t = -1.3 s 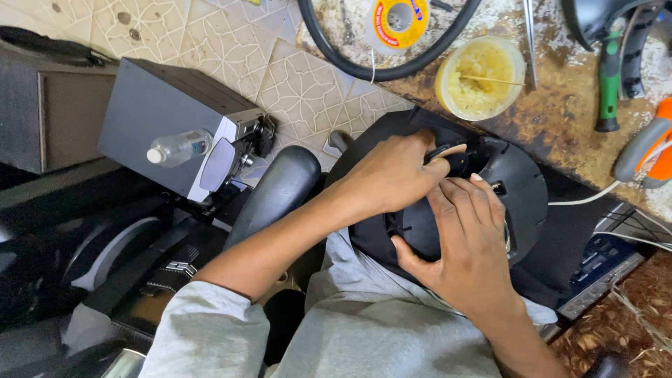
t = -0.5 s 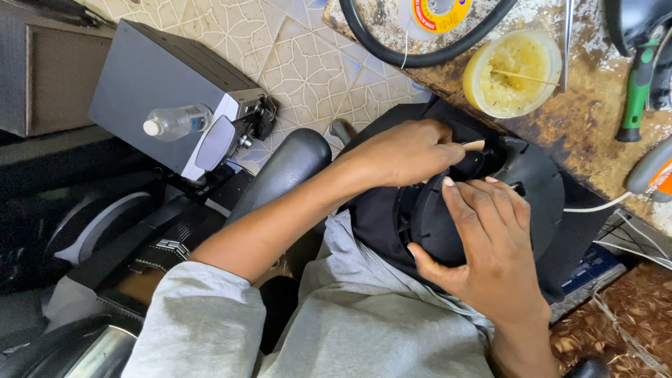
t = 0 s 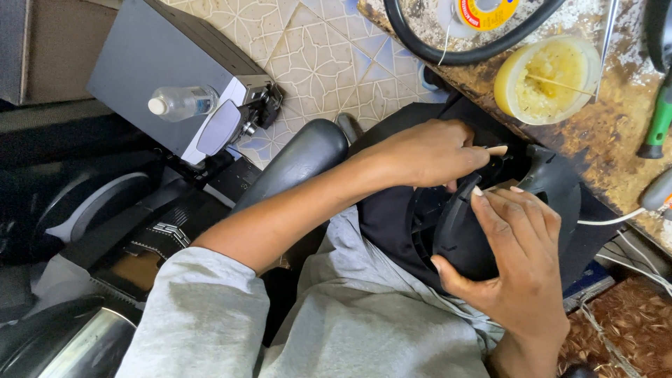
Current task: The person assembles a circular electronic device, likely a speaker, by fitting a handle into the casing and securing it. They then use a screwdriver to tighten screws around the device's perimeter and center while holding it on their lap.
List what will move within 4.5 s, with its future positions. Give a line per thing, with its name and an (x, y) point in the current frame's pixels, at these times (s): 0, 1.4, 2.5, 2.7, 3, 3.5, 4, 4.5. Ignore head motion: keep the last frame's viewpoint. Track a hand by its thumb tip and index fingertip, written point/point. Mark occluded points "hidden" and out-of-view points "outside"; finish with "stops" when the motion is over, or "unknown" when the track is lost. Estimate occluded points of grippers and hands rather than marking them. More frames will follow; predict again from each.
round black speaker casing: (502, 218) (519, 209) (516, 228) (522, 227) (521, 233) (506, 233) stops
curved black and tan handle piece: (490, 152) (500, 154) (509, 166) (509, 168) (507, 166) (507, 169) stops
left hand: (492, 154)/(457, 175) (491, 161)/(466, 170) (491, 173)/(469, 180) (495, 176)/(472, 184) (493, 173)/(472, 183) (494, 176)/(474, 182) stops
right hand: (434, 251)/(473, 201) (554, 228)/(603, 180) (614, 250)/(588, 226) (616, 250)/(590, 222) (620, 239)/(583, 220) (588, 232)/(565, 216) (583, 233)/(559, 220) (582, 233)/(561, 218)

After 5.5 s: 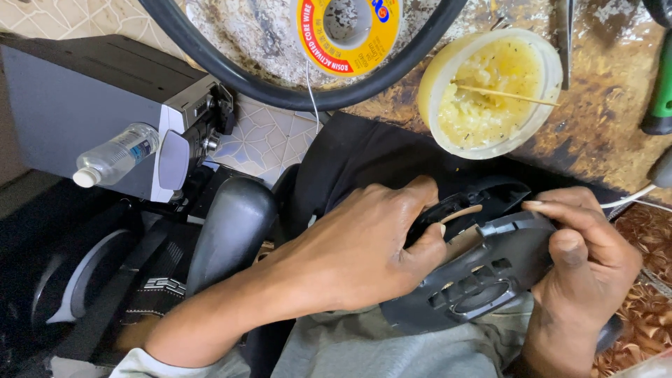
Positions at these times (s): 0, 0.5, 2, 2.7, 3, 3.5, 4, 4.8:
round black speaker casing: (470, 265) (470, 260) (462, 254) stops
curved black and tan handle piece: (455, 212) (454, 212) (444, 210) stops
left hand: (438, 231)/(421, 230) (438, 233)/(418, 229) (433, 227)/(411, 230) (433, 228)/(405, 231) (435, 228)/(408, 231) (436, 221)/(412, 221) stops
right hand: (561, 234)/(534, 206) (549, 215)/(534, 191) (495, 244)/(535, 189) (498, 225)/(532, 185) (498, 226)/(530, 184) (498, 221)/(528, 183) (502, 223)/(528, 178) (502, 223)/(532, 182)

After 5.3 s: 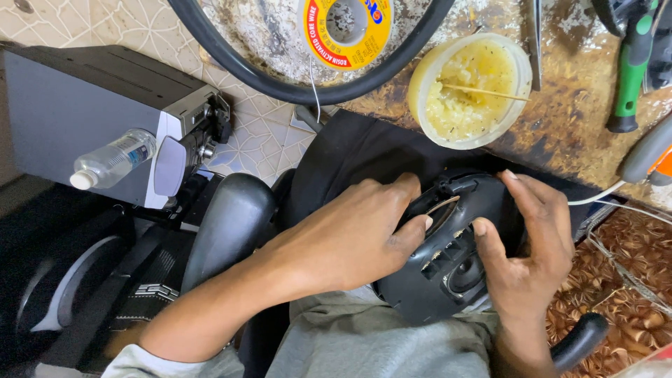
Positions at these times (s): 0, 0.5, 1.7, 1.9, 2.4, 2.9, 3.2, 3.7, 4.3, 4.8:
round black speaker casing: (449, 247) (449, 247) (468, 262) (468, 261) (467, 256) (460, 256) (449, 251) stops
curved black and tan handle piece: (437, 205) (440, 207) (455, 216) (456, 214) (458, 206) (447, 207) (443, 199) (433, 190) (433, 188) (442, 198)
left hand: (425, 222)/(407, 219) (428, 225)/(440, 196) (446, 228)/(455, 217) (460, 228)/(451, 217) (479, 214)/(458, 188) (485, 228)/(451, 200) (471, 231)/(451, 205) (452, 216)/(443, 192) (451, 214)/(441, 188) (465, 220)/(444, 206)
right hand: (481, 216)/(507, 176) (482, 221)/(506, 181) (476, 235)/(496, 187) (475, 238)/(498, 191) (477, 231)/(490, 186) (482, 226)/(489, 185) (487, 205)/(481, 172) (504, 300)/(515, 224) (509, 287)/(517, 222) (533, 281)/(516, 213)

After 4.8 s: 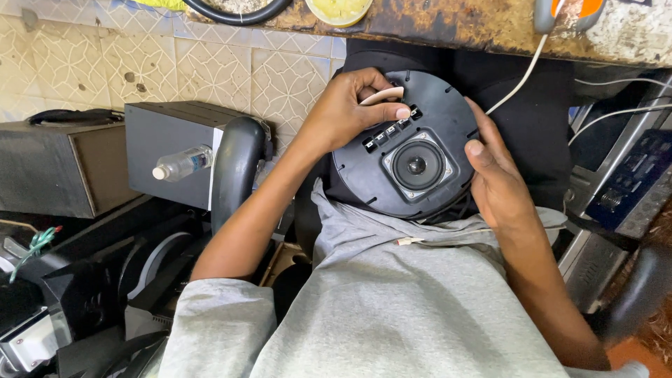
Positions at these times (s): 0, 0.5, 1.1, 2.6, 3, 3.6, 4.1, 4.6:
curved black and tan handle piece: (382, 96) (381, 97) (383, 100) (388, 110) (389, 109) (383, 97) hidden hidden
left hand: (409, 111)/(389, 105) (408, 118)/(399, 98) (411, 121)/(400, 97) (416, 133)/(401, 105) (416, 133)/(404, 108) (414, 98)/(411, 97) (406, 93)/(405, 91) (406, 92)/(404, 86)
right hand: (474, 143)/(464, 102) (463, 158)/(468, 100) (470, 153)/(470, 98) (454, 113)/(451, 81) stops

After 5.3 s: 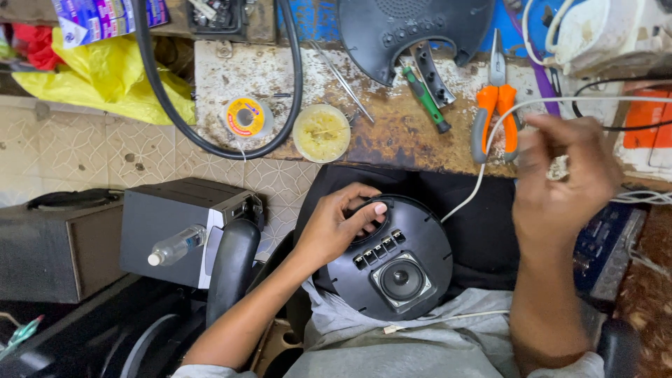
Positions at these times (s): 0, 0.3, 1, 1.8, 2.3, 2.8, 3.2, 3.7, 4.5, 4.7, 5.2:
plastic tub of yellow flux: (321, 133) (317, 136) (263, 68) stops
green and black screwdriver: (423, 97) (423, 97) (423, 97) (420, 89) (451, 118) (393, 105) (393, 106) (403, 110) (420, 105) (421, 102) (472, 158)
right hand: (533, 126)/(528, 121) (326, 181)/(301, 111) (269, 113)/(242, 28) (436, 106)/(443, 99) (456, 129)/(459, 116) (399, 107)/(388, 98) (399, 108)/(388, 100) (413, 117)/(409, 111) (431, 114)/(429, 105) (431, 112)/(429, 103) (494, 166)/(501, 156)

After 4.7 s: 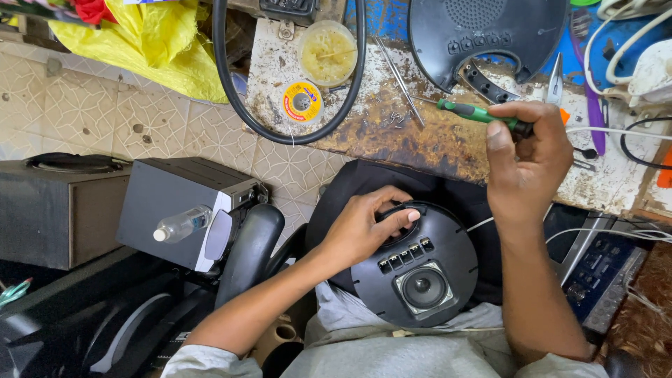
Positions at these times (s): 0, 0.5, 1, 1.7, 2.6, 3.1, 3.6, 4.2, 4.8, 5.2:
round black speaker casing: (413, 265) (414, 257) (414, 253) (417, 253) (419, 256) (418, 258) (415, 250) (421, 243) stops
green and black screwdriver: (478, 113) (522, 176) (541, 291) (549, 303) (507, 245) (486, 235) (480, 219) (479, 218) (474, 228) (472, 232)
small silver screw: hidden (433, 153) (460, 276) (469, 283) (436, 217) (421, 209) (420, 196) (418, 195) (411, 200) (413, 204)
left hand: (416, 213)/(411, 209) (415, 211)/(411, 207) (412, 204)/(409, 202) (412, 206)/(411, 199) (420, 217)/(417, 206) (421, 216)/(416, 204) (414, 201)/(407, 194) (414, 204)/(400, 176) (413, 204)/(414, 194) (413, 206)/(415, 195)
right hand: (498, 124)/(497, 115) (555, 185)/(560, 176) (576, 302)/(575, 295) (585, 311)/(581, 306) (536, 259)/(541, 254) (514, 249)/(515, 243) (505, 230)/(505, 223) (505, 228)/(504, 223) (500, 241)/(500, 233) (498, 245)/(499, 240)

